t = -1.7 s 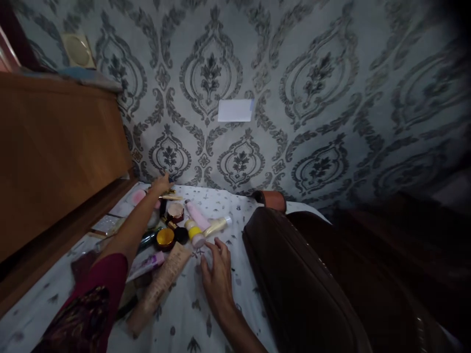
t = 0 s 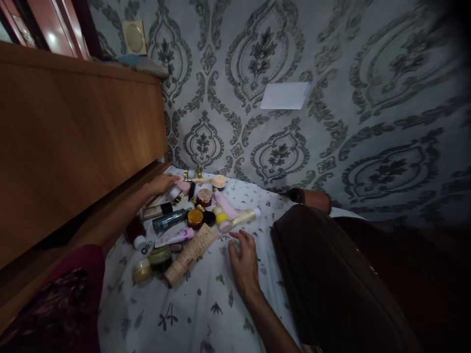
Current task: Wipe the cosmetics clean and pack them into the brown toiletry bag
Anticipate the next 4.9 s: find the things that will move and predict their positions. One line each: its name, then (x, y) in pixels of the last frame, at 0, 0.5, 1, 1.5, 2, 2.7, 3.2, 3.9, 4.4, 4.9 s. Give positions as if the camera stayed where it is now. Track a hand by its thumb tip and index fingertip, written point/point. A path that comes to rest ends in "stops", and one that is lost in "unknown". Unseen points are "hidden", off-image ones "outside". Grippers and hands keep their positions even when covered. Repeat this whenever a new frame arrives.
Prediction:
red jar with rose-gold lid: (204, 198) (204, 198) (218, 204) (230, 284) (243, 288) (241, 296) (242, 305) (226, 306) (226, 307) (232, 321)
white wipe: hidden hidden hidden hidden hidden (175, 228) (233, 297) (215, 277) (202, 283) (216, 312)
right hand: (232, 242)/(228, 234) (232, 241)/(228, 233) (222, 240)/(230, 222) (210, 285)/(227, 256) (231, 290)/(235, 269) (246, 287)/(238, 266) (219, 305)/(231, 267) (206, 317)/(221, 278) (214, 318)/(221, 280) (245, 294)/(222, 292)

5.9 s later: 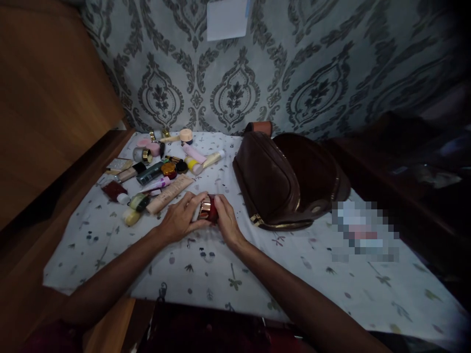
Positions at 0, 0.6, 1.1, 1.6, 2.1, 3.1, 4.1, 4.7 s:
white wipe: (197, 211) (196, 214) (196, 218) (190, 226) (186, 203) (190, 215) (184, 220) (184, 220)
right hand: (216, 195)/(207, 202) (209, 198)/(206, 200) (207, 201)/(203, 205) (200, 209)/(201, 197) (217, 191)/(212, 195) (203, 202)/(204, 193) (196, 216)/(201, 195) (197, 215)/(201, 195)

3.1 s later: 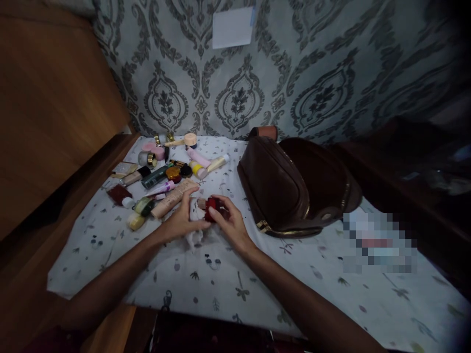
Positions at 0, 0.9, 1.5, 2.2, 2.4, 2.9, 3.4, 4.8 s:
left hand: (208, 219)/(200, 191) (198, 203)/(199, 206) (204, 204)/(207, 206) (198, 212)/(204, 194) (200, 207)/(205, 197) (201, 211)/(202, 195) (201, 207)/(203, 196) (205, 213)/(206, 196)
right hand: (209, 208)/(209, 197) (202, 221)/(206, 199) (202, 220)/(206, 200) (204, 220)/(208, 198) stops

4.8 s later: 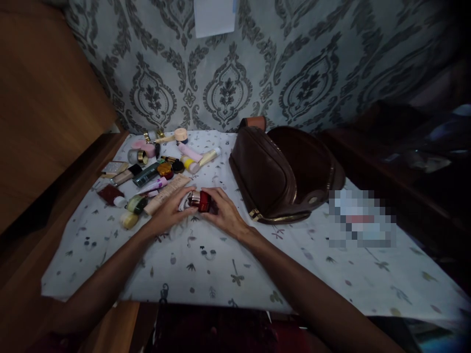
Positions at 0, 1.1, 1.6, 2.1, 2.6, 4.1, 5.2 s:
left hand: (197, 207)/(198, 190) (197, 203)/(197, 191) (198, 207)/(196, 190) (196, 201)/(191, 180) (192, 195)/(198, 184) (177, 208)/(191, 195) (185, 205)/(196, 199)
right hand: (200, 212)/(198, 190) (200, 213)/(198, 190) (199, 213)/(198, 189) (199, 207)/(204, 188) (195, 216)/(195, 194) (202, 201)/(197, 190) (202, 202)/(198, 189)

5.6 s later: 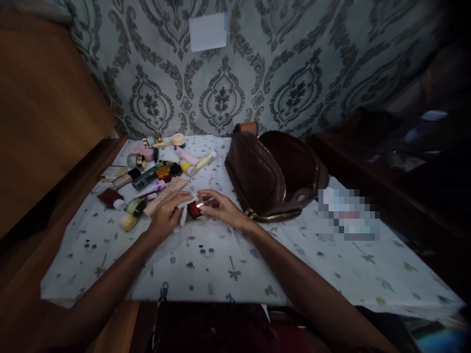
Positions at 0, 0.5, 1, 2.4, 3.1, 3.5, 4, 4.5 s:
right hand: (199, 208)/(196, 193) (200, 203)/(199, 193) (200, 212)/(197, 191) (198, 208)/(199, 198) (199, 206)/(203, 202) (200, 211)/(198, 194) (202, 215)/(200, 189) (200, 210)/(204, 197)

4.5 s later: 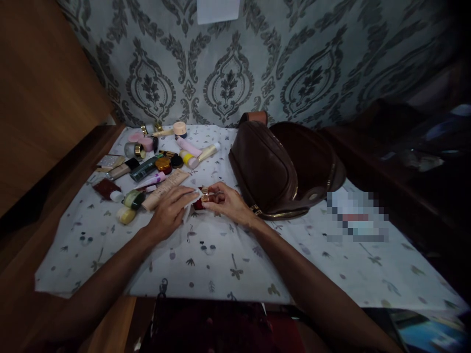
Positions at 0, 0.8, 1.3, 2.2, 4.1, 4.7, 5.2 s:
red jar with rose-gold lid: (204, 199) (206, 198) (207, 194) (204, 191) (231, 199) (305, 133) hidden
left hand: (183, 203)/(201, 195) (185, 204)/(203, 196) (186, 205)/(204, 196) (182, 203)/(203, 193) (192, 189)/(188, 186) (264, 165)/(278, 155) (255, 173)/(276, 153)
right hand: (202, 205)/(206, 192) (205, 206)/(207, 183) (206, 197)/(210, 191) (208, 190)/(208, 190) (225, 223)/(231, 185) (292, 134)/(299, 133) unknown

